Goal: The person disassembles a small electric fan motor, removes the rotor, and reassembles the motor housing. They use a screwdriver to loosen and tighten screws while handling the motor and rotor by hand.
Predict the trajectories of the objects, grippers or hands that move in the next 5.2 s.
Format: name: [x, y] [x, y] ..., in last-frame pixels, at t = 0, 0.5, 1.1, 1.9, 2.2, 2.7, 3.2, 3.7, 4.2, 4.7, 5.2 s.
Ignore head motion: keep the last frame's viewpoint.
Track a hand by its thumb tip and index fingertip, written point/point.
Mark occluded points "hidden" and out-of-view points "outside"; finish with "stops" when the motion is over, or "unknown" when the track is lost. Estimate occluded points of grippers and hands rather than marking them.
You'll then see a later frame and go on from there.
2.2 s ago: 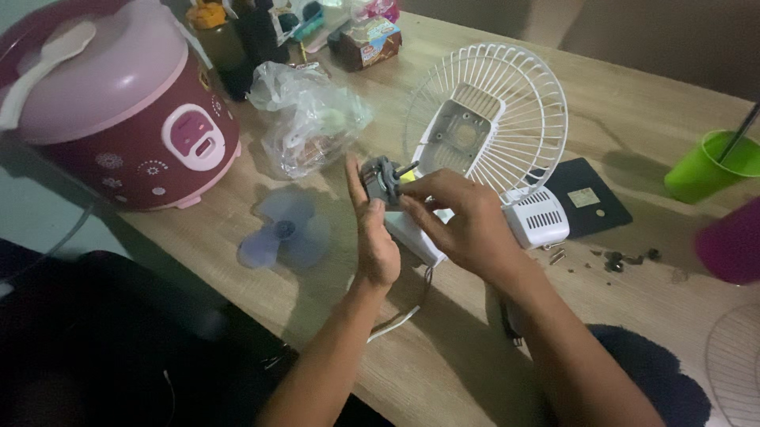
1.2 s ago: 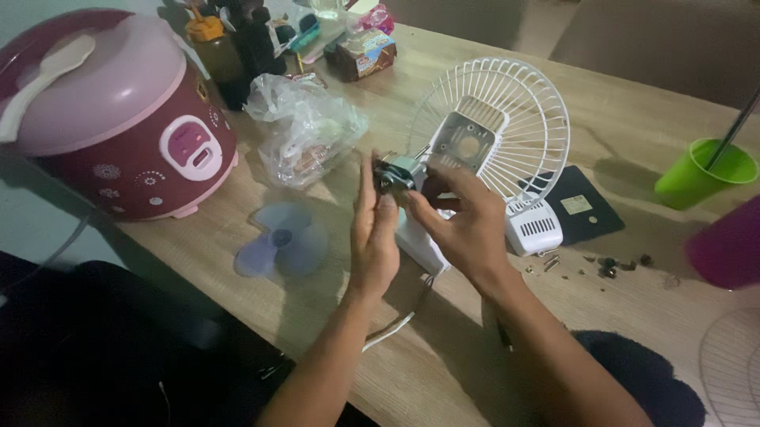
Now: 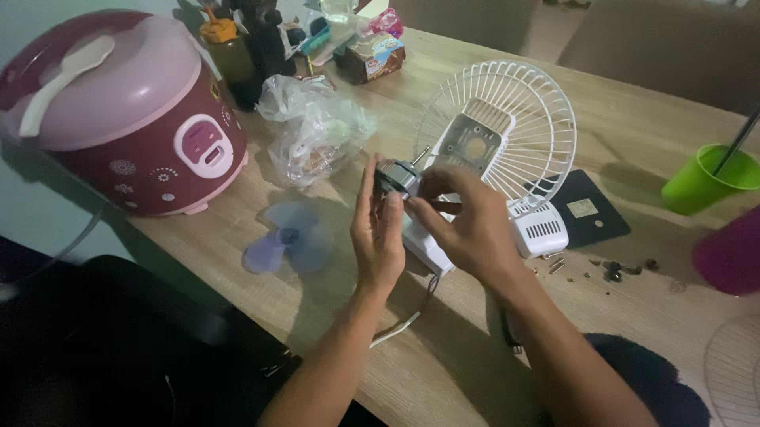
small metal screw: hidden hidden hidden hidden hidden [500, 253] [421, 201] [418, 200] [414, 200] hidden hidden
left hand: [391, 200]/[373, 161] [389, 196]/[375, 164] [397, 203]/[373, 176] [396, 205]/[372, 177] [396, 205]/[371, 176] [396, 203]/[371, 174] [398, 199]/[374, 172] stops
right hand: [413, 206]/[421, 181] [420, 206]/[426, 176] [484, 237]/[478, 216] [537, 268]/[531, 261] [531, 270]/[527, 261] [508, 263]/[508, 248] [421, 209]/[430, 197] [418, 211]/[431, 203] [413, 207]/[432, 182] [413, 206]/[431, 177] [416, 210]/[432, 188]

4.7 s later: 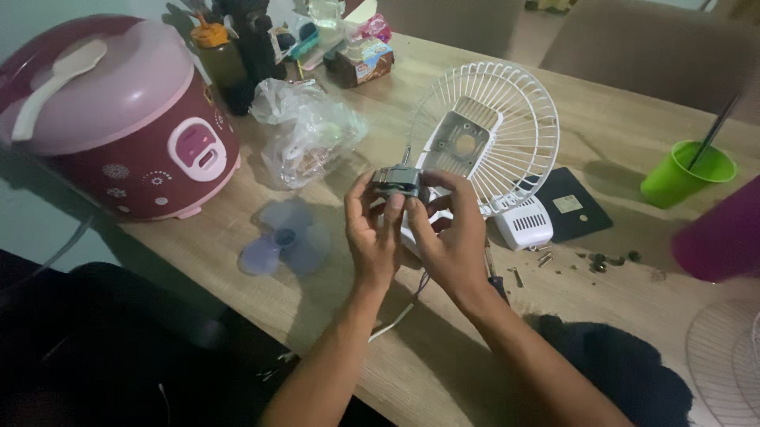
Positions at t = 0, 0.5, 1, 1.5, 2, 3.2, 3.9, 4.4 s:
right hand: [412, 205]/[429, 177] [415, 208]/[431, 187] [414, 205]/[420, 194] [414, 202]/[426, 200] [419, 202]/[424, 200] [420, 203]/[426, 173] [410, 207]/[424, 179] [411, 206]/[431, 183]

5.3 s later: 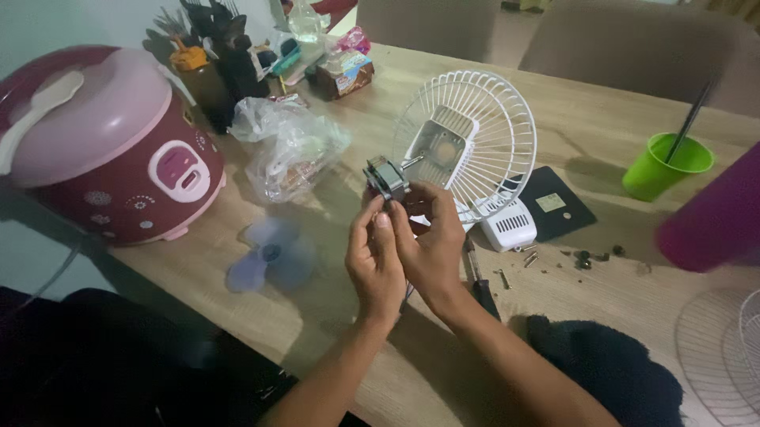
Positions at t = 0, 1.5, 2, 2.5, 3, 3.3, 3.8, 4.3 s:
small metal fan motor: [386, 178] [365, 186] [370, 176] stops
black-handled screwdriver: [479, 282] [479, 282] [488, 296] [504, 287] [459, 239] [429, 216] stops
left hand: [383, 223]/[381, 199] [358, 196]/[359, 203] [357, 188]/[351, 188] stops
right hand: [393, 206]/[411, 184] [383, 240]/[382, 209] [469, 303]/[506, 300] [498, 299]/[520, 295] [469, 256]/[485, 245] [440, 232]/[446, 210] stops

